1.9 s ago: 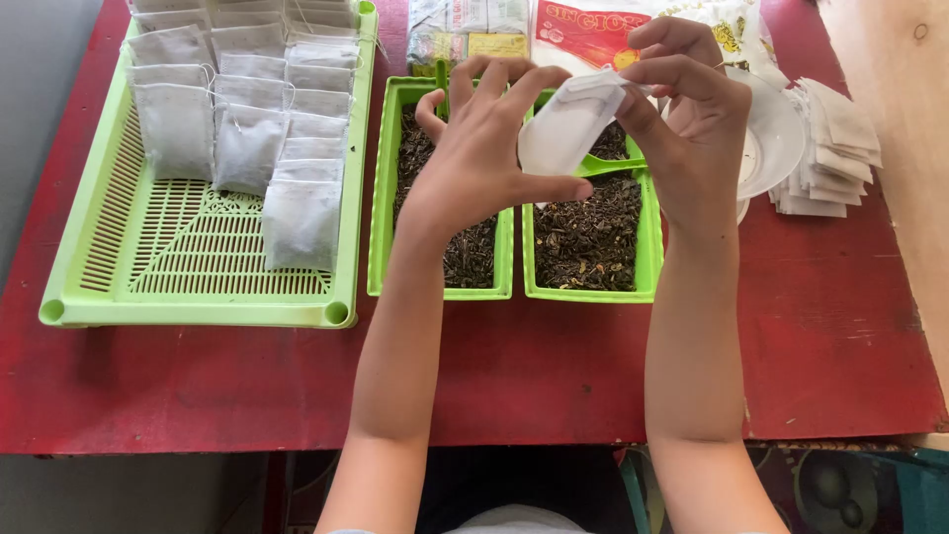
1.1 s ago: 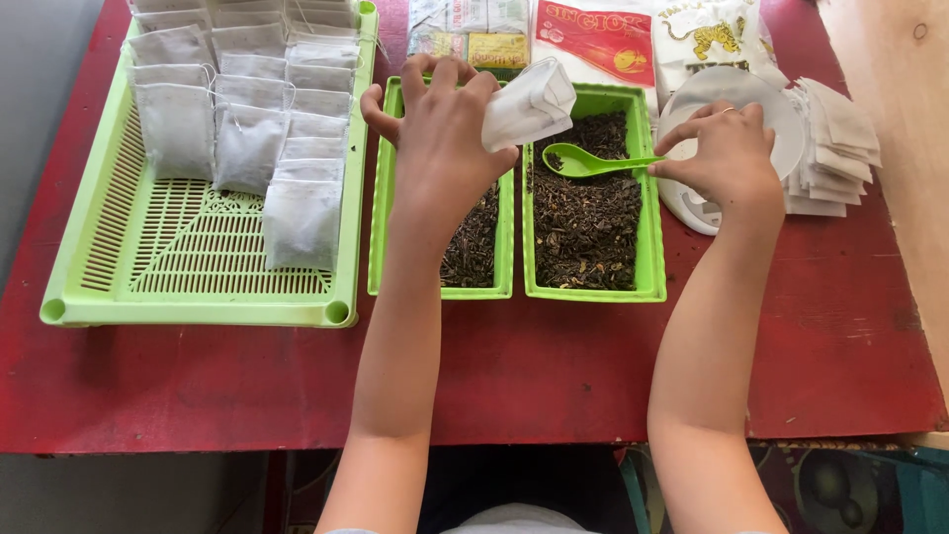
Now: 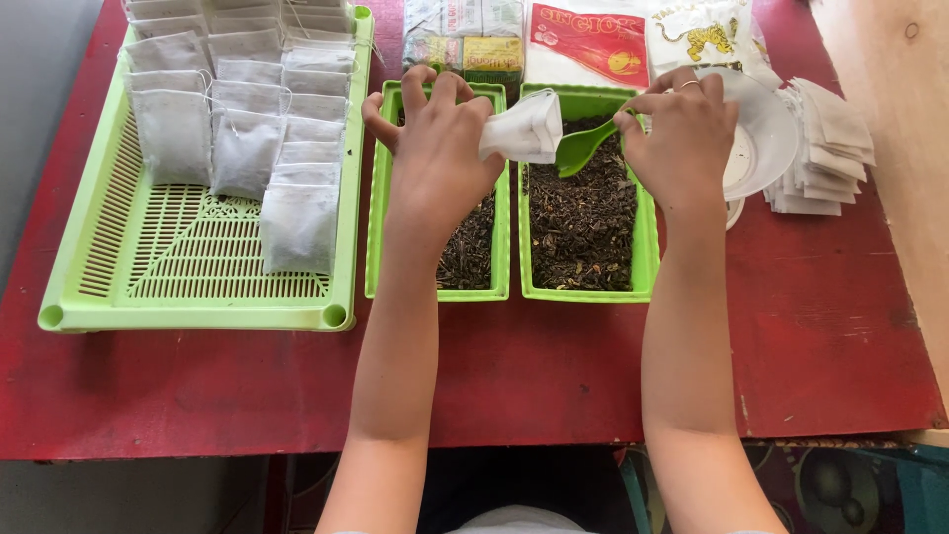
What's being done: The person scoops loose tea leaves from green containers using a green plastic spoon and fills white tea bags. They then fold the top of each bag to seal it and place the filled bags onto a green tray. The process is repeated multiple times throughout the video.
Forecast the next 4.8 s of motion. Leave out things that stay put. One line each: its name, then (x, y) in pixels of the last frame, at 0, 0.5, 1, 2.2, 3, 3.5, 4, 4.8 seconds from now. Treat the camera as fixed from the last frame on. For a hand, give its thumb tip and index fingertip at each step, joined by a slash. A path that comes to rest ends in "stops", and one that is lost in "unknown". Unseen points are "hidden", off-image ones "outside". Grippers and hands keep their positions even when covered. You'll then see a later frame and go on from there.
white drawstring tea bag: (523, 129) (526, 140) (513, 133) (518, 103) (520, 95) (567, 100) (597, 116) (582, 70)
green plastic spoon: (590, 141) (605, 145) (642, 118) (657, 38) (586, 176) stops
left hand: (492, 158)/(489, 132) (489, 162)/(490, 150) (459, 161)/(473, 145) (541, 138)/(506, 104) (537, 124)/(499, 109) (579, 160)/(531, 123) (548, 112)/(546, 107) (564, 147)/(530, 156)
right hand: (618, 115)/(629, 108) (640, 107)/(650, 101) (719, 71)/(717, 77) (761, 50)/(746, 36) (647, 133)/(654, 127) (604, 90)/(607, 99) (581, 137)/(587, 90) (632, 99)/(655, 140)

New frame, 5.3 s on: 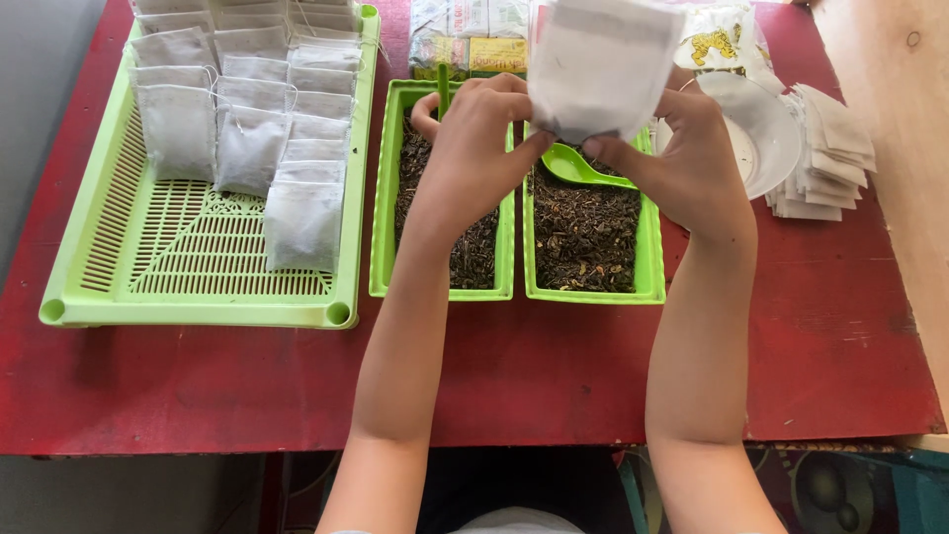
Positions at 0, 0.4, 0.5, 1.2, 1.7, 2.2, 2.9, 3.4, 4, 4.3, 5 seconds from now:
white drawstring tea bag: (598, 68) (584, 83) (584, 70) (609, 145) (602, 140) (609, 129) (584, 144) (591, 162) (593, 139) (573, 127) (588, 144)
left hand: (550, 141)/(549, 145) (582, 144)/(561, 127) (579, 138)/(561, 117) (549, 157)/(574, 129) (587, 156)/(559, 159) (589, 153)/(551, 168) (578, 123)/(575, 121) (597, 127)/(585, 133) (583, 120)/(573, 112) (561, 103)/(552, 100) (571, 113)/(567, 112)
right hand: (580, 141)/(593, 108) (582, 145)/(585, 127) (583, 148)/(586, 126) (600, 131)/(603, 118) (613, 105)/(622, 93) (620, 92)/(632, 89) (592, 130)/(590, 117) (594, 132)/(603, 123) (598, 118)/(611, 107) (643, 99)/(598, 88) (608, 118)/(632, 104)

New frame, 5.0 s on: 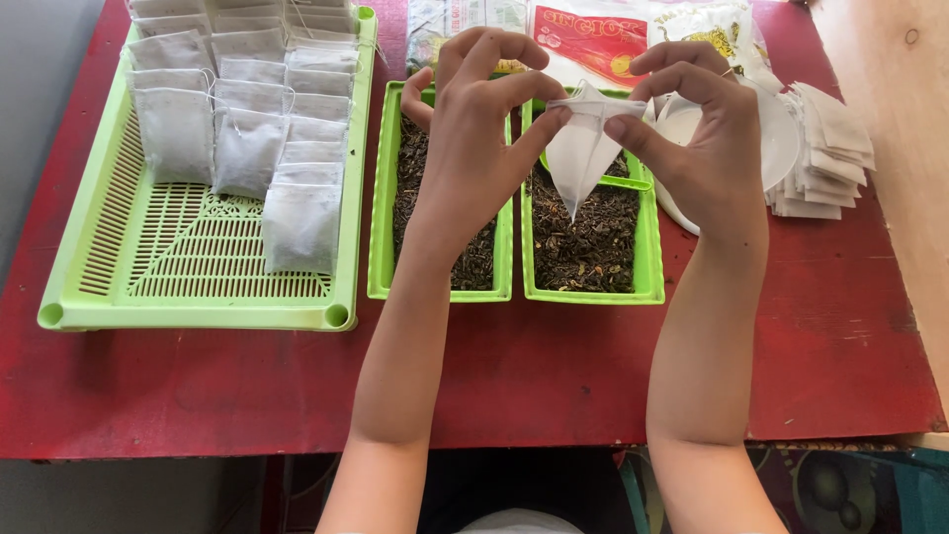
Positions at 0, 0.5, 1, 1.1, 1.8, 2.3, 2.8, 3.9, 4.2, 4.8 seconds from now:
white drawstring tea bag: (584, 144) (581, 151) (577, 139) (571, 129) (556, 119) (558, 120) (561, 124) (537, 152) (522, 162) (550, 147)
green plastic spoon: (611, 181) (611, 181) (611, 181) (611, 181) (591, 176) (594, 152) (597, 163) (644, 132) (644, 129) (635, 101)
left hand: (567, 113)/(563, 112) (575, 125)/(565, 109) (570, 200)/(553, 147) (541, 178)/(538, 136) (509, 154)/(509, 144) (510, 152)/(511, 140) (513, 154)/(515, 144) (478, 183)/(491, 166) (456, 184)/(471, 185) (535, 193)/(518, 185)
right hand: (604, 118)/(628, 103) (603, 113)/(621, 112) (627, 122)/(637, 107) (617, 113)/(629, 104) (632, 199)/(636, 188) (623, 114)/(630, 104) (613, 131)/(614, 130) (692, 84)/(703, 82) (719, 75)/(713, 81) (698, 67)/(680, 73)

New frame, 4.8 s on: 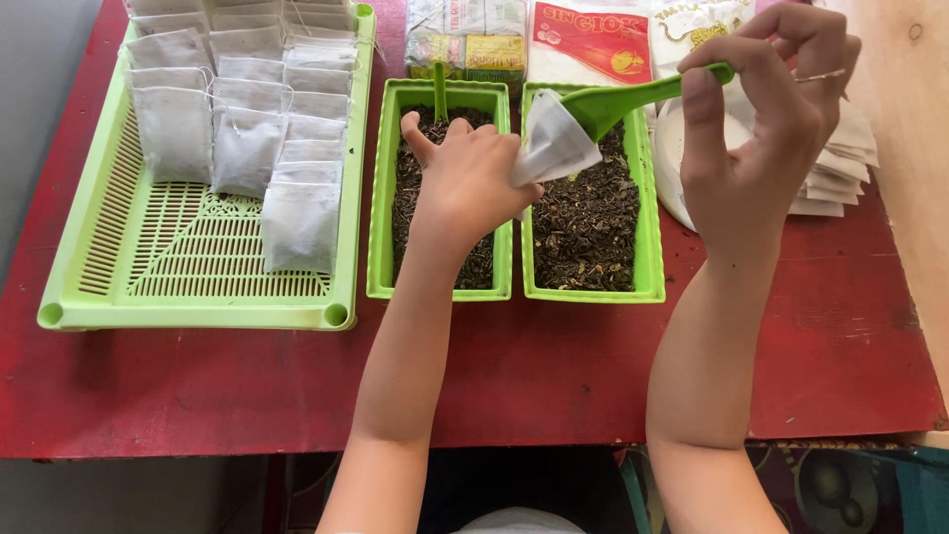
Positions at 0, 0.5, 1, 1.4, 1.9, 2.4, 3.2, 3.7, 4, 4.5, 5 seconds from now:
white drawstring tea bag: (550, 144) (539, 116) (540, 113) (544, 101) (572, 92) (591, 112) (597, 77) (590, 66) (578, 68) (589, 83) (601, 106)
green plastic spoon: (632, 96) (672, 52) (594, 150) (595, 179) stops
left hand: (535, 191)/(517, 183) (533, 157)/(505, 147) (529, 155)/(504, 147) (535, 141)/(512, 140) (599, 155)/(538, 108) (557, 99)/(539, 110) (566, 134)/(541, 140) (574, 142)/(531, 166) (576, 141)/(539, 152) (571, 151)/(545, 161) (568, 155)/(547, 161)
right hand: (698, 62)/(680, 69) (798, 60)/(775, 45) (623, 107)/(632, 112) (644, 136)/(651, 120) (603, 91)/(611, 93) (654, 74)/(659, 76) (597, 139)/(595, 116) (580, 152)/(580, 112) (578, 145)/(582, 126) (601, 109)/(603, 89) (584, 140)/(599, 112)

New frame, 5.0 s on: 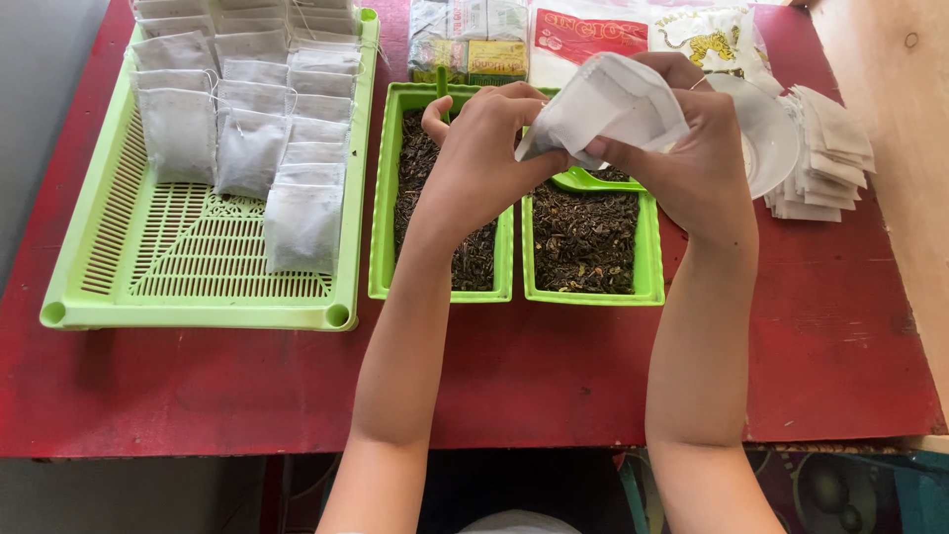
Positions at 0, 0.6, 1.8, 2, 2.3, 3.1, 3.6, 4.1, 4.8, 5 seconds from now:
white drawstring tea bag: (601, 111) (609, 94) (618, 89) (608, 95) (623, 65) (593, 64) (589, 80) (583, 83) (591, 79) (581, 107)
left hand: (569, 159)/(548, 164) (579, 135)/(550, 139) (578, 107)/(573, 120) (573, 112)/(558, 116) (570, 91)/(556, 102) (583, 147)/(558, 156) (582, 146)/(556, 154) (581, 132)/(530, 154) (573, 126)/(531, 160) (567, 140)/(568, 125)
right hand: (584, 145)/(599, 117) (611, 113)/(604, 95) (602, 110)/(607, 87) (601, 121)/(598, 104) (616, 96)/(624, 95) (605, 127)/(595, 119) (596, 141)/(586, 105) (593, 121)/(594, 108) (597, 113)/(595, 96) (589, 120)/(595, 97)

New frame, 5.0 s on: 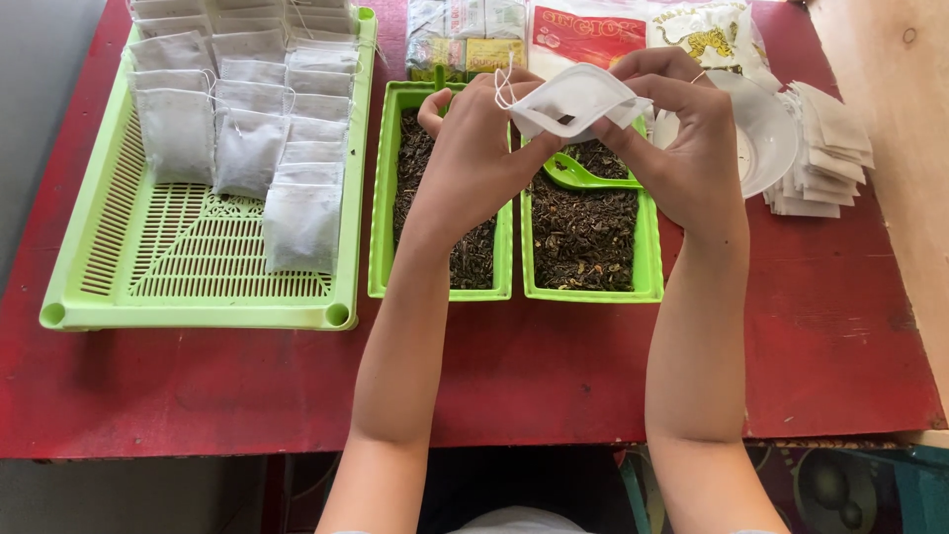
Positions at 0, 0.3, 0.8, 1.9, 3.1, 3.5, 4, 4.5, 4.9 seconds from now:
white drawstring tea bag: (578, 104) (586, 98) (605, 94) (595, 79) (569, 125) (564, 111) (679, 73) (762, 92) (737, 115)
left hand: (565, 136)/(566, 122) (564, 139)/(551, 150) (578, 120)/(532, 147) (572, 119)/(553, 123) (528, 114)/(523, 129) (528, 101)/(522, 116) (631, 48)/(622, 73) (723, 66)/(720, 81) (694, 93)/(700, 98)
right hand: (587, 116)/(592, 93) (587, 120)/(585, 107) (596, 109)/(592, 102) (614, 95)/(606, 79) (591, 124)/(600, 114) (584, 110)/(597, 109) (713, 68)/(727, 66) (789, 95)/(805, 99) (766, 126)/(774, 122)

